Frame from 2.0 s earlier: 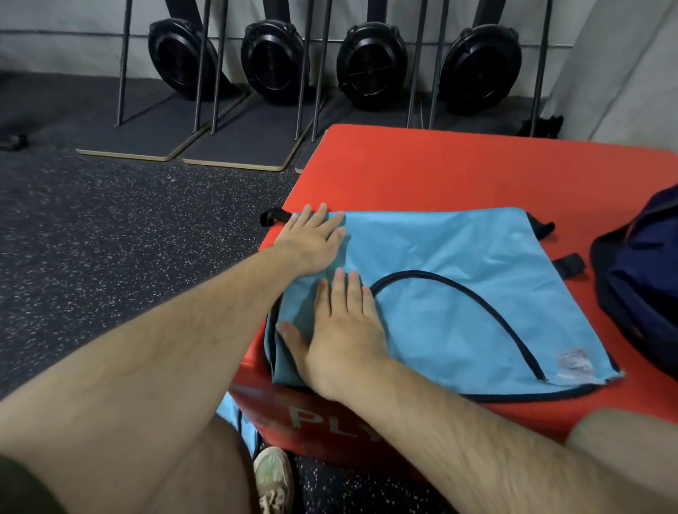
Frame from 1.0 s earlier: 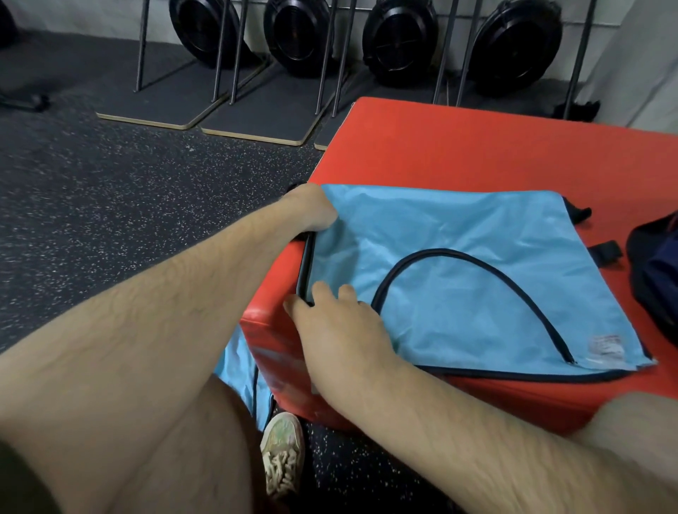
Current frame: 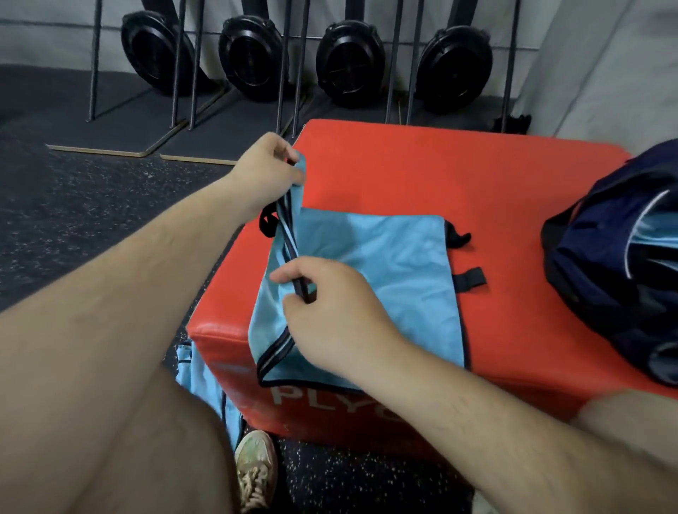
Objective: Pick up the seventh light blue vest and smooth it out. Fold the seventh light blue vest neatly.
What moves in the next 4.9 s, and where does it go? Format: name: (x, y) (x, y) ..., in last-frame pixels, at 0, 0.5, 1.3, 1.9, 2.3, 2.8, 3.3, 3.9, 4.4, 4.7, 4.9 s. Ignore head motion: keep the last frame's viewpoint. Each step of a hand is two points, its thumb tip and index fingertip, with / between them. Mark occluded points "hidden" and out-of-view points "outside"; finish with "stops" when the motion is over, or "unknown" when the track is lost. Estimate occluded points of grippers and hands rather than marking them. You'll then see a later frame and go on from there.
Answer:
light blue vest with black trim: (366, 270) (375, 317) (384, 320) (379, 313) (364, 313) (389, 303) (389, 300) (396, 317) (394, 292) (396, 285) (397, 282)
left hand: (302, 176)/(295, 159) (429, 213)/(429, 205) (450, 244)/(446, 219) (400, 231)/(411, 218) (376, 235)/(380, 230) (390, 229)/(385, 209) (396, 228)/(387, 209) (401, 255)/(397, 228) (398, 238)/(399, 218) (400, 256)/(403, 234) (401, 275)/(396, 247)
right hand: (295, 292)/(268, 277) (427, 335)/(407, 305) (439, 324)/(430, 293) (420, 289)/(412, 269) (379, 282)/(387, 261) (406, 238)/(421, 216) (409, 237)/(423, 215) (411, 257)/(418, 226) (409, 246)/(413, 224) (411, 264)/(409, 240) (414, 271)/(415, 243)

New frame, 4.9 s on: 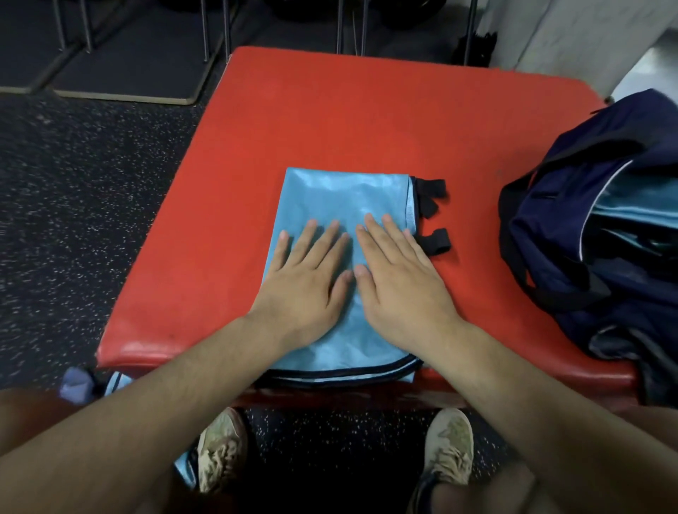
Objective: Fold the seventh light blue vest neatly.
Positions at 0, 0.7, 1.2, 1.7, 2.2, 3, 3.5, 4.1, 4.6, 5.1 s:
light blue vest with black trim: (344, 276) (343, 271) (348, 262) (348, 272) (350, 283) (365, 264) (355, 264) (355, 266) (350, 265) (341, 266)
left hand: (347, 270)/(343, 232) (370, 361)/(344, 319) (344, 327)/(339, 317) (295, 332)/(303, 325) (318, 254)/(306, 251) (350, 256)/(348, 233) (361, 257)/(357, 219) (346, 248)/(333, 208) (355, 269)/(358, 229) (314, 251)/(297, 209)
right hand: (363, 265)/(364, 227) (356, 407)/(360, 320) (391, 344)/(391, 330) (393, 318)/(424, 318) (406, 266)/(429, 275) (395, 222)/(398, 210) (372, 260)/(368, 248) (372, 252)/(393, 213) (361, 274)/(362, 234) (361, 276)/(373, 235)

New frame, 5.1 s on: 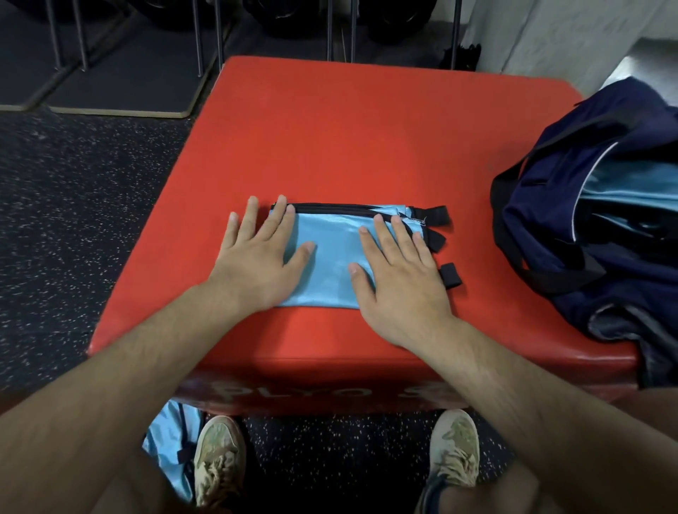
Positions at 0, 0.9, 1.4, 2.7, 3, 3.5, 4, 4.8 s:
light blue vest with black trim: (337, 258) (348, 288) (356, 279) (364, 280) (361, 284) (360, 284) (357, 286) (355, 293)
left hand: (309, 243)/(291, 203) (312, 297)/(299, 296) (325, 350)/(333, 323) (375, 289)/(361, 235) (359, 292)/(345, 225) (360, 316)/(352, 239) (338, 324)/(335, 237) (332, 309)/(348, 271)
right hand: (357, 265)/(367, 226) (392, 309)/(358, 296) (404, 337)/(395, 331) (357, 287)/(372, 238) (357, 319)/(375, 233) (361, 311)/(368, 244) (386, 316)/(383, 250) (356, 285)/(371, 266)

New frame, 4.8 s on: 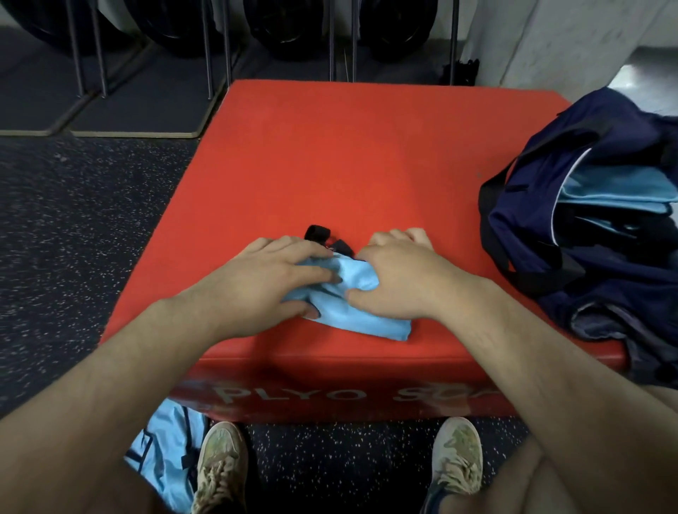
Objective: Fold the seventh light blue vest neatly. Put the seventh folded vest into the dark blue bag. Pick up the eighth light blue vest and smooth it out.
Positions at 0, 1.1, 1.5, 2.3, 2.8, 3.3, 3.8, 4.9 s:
light blue vest with black trim: (344, 295) (374, 182) (439, 165) outside (644, 170) (616, 170) (612, 178) hidden
dark blue duffel bag: (599, 228) (599, 228) (599, 228) (614, 260) (641, 253) (646, 257) (647, 250) (453, 280)
left hand: (321, 309)/(338, 274) (363, 186)/(360, 168) (426, 136)/(430, 136) (594, 180)/(596, 182) (583, 128)/(602, 100) (571, 139)/(593, 103) (559, 169)/(573, 141) (43, 346)/(45, 335)
right hand: (344, 287)/(360, 270) (386, 212)/(401, 160) (460, 177)/(479, 104) outside (661, 171)/outside (616, 169)/(628, 167) (581, 186)/(584, 176) (48, 329)/(41, 309)

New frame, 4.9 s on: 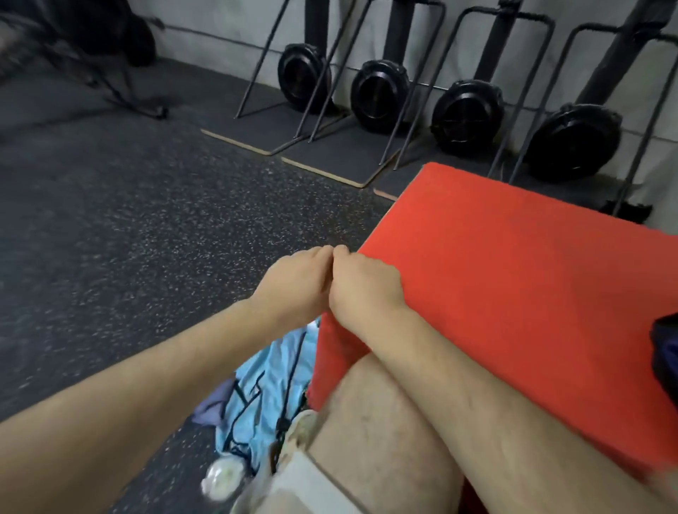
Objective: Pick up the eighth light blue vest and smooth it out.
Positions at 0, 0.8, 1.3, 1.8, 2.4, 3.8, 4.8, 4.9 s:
light blue vest with black trim: (273, 390) (265, 360) (271, 363) (241, 347) (315, 229) (655, 362) (605, 342) (611, 330)
left hand: (338, 277)/(330, 272) (254, 392)/(246, 390) (257, 408)/(254, 404) (248, 323)/(249, 320) (336, 131)/(348, 120) (625, 196)/(619, 183) (514, 151)/(523, 157) (517, 144)/(521, 145)
right hand: (343, 269)/(339, 256) (277, 384)/(274, 374) (282, 389)/(280, 385) (258, 332)/(254, 317) (351, 139)/(347, 135) outside outside outside

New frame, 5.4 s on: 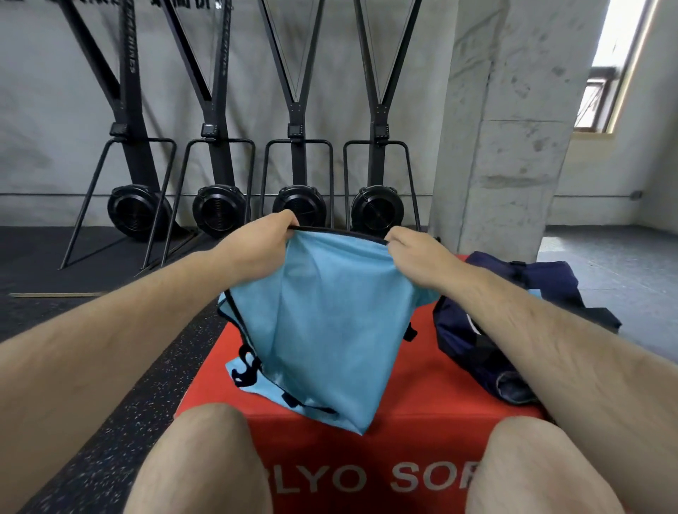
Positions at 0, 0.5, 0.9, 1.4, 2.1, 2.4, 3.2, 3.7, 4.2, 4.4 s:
light blue vest with black trim: (328, 323) (339, 298) (347, 288) (353, 286) (338, 269) (337, 253) (335, 242) (340, 329) (338, 309) (338, 298)
left hand: (293, 230)/(298, 232) (268, 233)/(287, 234) (289, 232)/(283, 224) (268, 218)/(269, 205) (250, 228)/(263, 208) (220, 218)/(251, 202) (261, 212)/(267, 199) (300, 370)/(311, 356) (315, 337)/(321, 319) (315, 323)/(325, 309)
right hand: (388, 247)/(386, 256) (396, 231)/(393, 238) (402, 227)/(404, 229) (402, 225)/(408, 210) (417, 228)/(422, 210) (449, 214)/(430, 207) (428, 217)/(414, 209) (404, 369)/(389, 361) (386, 339)/(378, 323) (389, 326)/(378, 308)

